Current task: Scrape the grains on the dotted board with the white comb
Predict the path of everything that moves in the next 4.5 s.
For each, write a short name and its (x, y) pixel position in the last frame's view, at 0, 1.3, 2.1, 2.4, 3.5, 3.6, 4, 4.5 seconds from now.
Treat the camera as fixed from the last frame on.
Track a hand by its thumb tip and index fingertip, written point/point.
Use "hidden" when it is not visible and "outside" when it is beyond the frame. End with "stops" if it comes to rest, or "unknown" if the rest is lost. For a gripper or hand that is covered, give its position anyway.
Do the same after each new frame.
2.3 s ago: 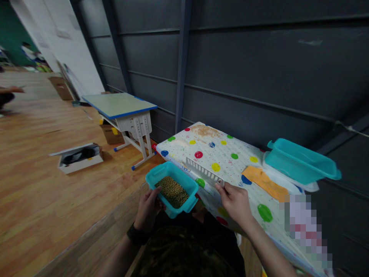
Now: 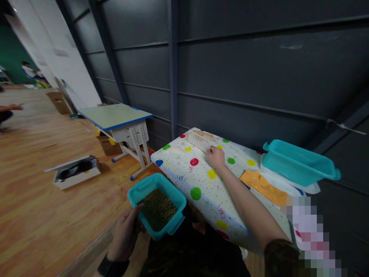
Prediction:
teal plastic tub of beans: (157, 205) (162, 216) (163, 216) (167, 218) (169, 219) (170, 220) (171, 216) (172, 216)
white slotted plastic comb: (199, 142) (199, 142) (200, 143) (198, 143) (202, 146) (203, 147) (206, 150) (206, 155)
left hand: (147, 203)/(140, 218) (149, 214)/(142, 229) (151, 213)/(145, 228) (153, 213)/(150, 226) (154, 214)/(152, 228) (155, 214)/(152, 227) (158, 212)/(153, 225) (160, 212)/(156, 221)

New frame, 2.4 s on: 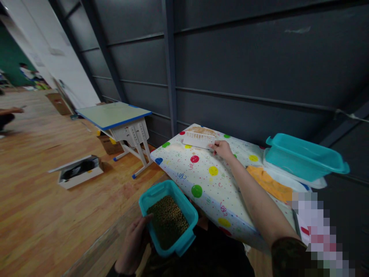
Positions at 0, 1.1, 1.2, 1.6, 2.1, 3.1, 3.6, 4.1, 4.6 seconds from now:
teal plastic tub of beans: (168, 217) (170, 218) (171, 219) (171, 216) (172, 216) (172, 213) (176, 214) (178, 213) (178, 211)
white slotted plastic comb: (198, 140) (202, 143) (203, 144) (206, 146) (206, 152) (200, 158) (202, 158) (201, 156) (213, 168)
left hand: (153, 213)/(151, 226) (155, 213)/(153, 227) (155, 214)/(154, 227) (158, 212)/(154, 225) (160, 212)/(156, 221) (160, 210)/(157, 218) (162, 209)/(160, 221) (164, 208)/(165, 216) unknown

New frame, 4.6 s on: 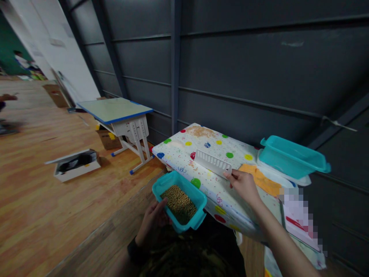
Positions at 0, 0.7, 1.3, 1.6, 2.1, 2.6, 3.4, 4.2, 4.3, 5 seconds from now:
teal plastic tub of beans: (178, 201) (179, 196) (177, 197) (177, 196) (177, 198) (175, 201) (173, 199) (171, 200) stops
white slotted plastic comb: (212, 164) (208, 170) (199, 171) (200, 187) (218, 144) (198, 141) (209, 138) (197, 135) stops
right hand: (224, 172)/(231, 184) (222, 181)/(219, 184) (216, 180)/(210, 180) (215, 194)/(208, 193) (224, 158)/(223, 163) (202, 154)/(202, 156) (213, 151)/(213, 154) (205, 144)/(206, 148) (204, 145)/(205, 149) (209, 145)/(209, 147)

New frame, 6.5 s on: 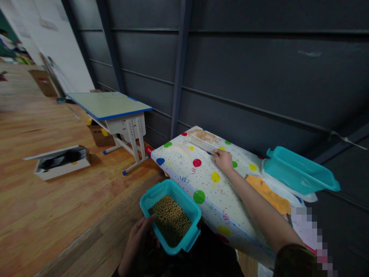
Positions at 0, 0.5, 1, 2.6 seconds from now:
white slotted plastic comb: (204, 143) (200, 147) (192, 151) (183, 143)
right hand: (213, 152)/(212, 157) (210, 155)/(213, 163) (200, 156)/(207, 158) (183, 157)/(184, 158)

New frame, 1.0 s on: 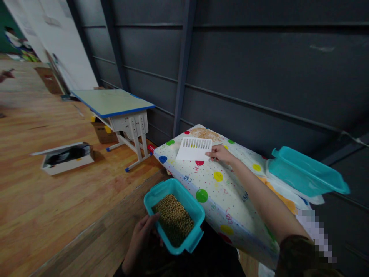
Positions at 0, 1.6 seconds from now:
white slotted plastic comb: (194, 149) (186, 141)
right hand: (203, 154)/(210, 156) (186, 155)/(187, 156)

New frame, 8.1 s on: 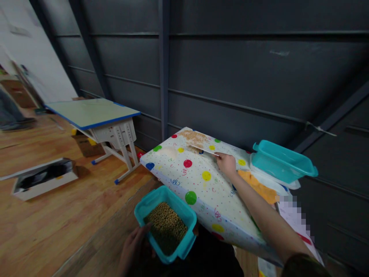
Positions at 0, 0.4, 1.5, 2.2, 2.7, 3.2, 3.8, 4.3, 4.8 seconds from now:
teal plastic tub of beans: (165, 223) (168, 225) hidden (166, 223) hidden hidden (180, 229) (183, 228) (178, 225)
white slotted plastic comb: (204, 151) (195, 142) (229, 156) (204, 148) (202, 153) (202, 161) (212, 171) (214, 186) (207, 187)
right hand: (216, 156)/(214, 154) (203, 152)/(203, 158) (227, 166)/(226, 173) (214, 158)/(216, 164) (215, 159)/(213, 159) (218, 166)/(214, 163) (228, 180)/(225, 179) (230, 203)/(226, 201) (227, 203)/(220, 199)

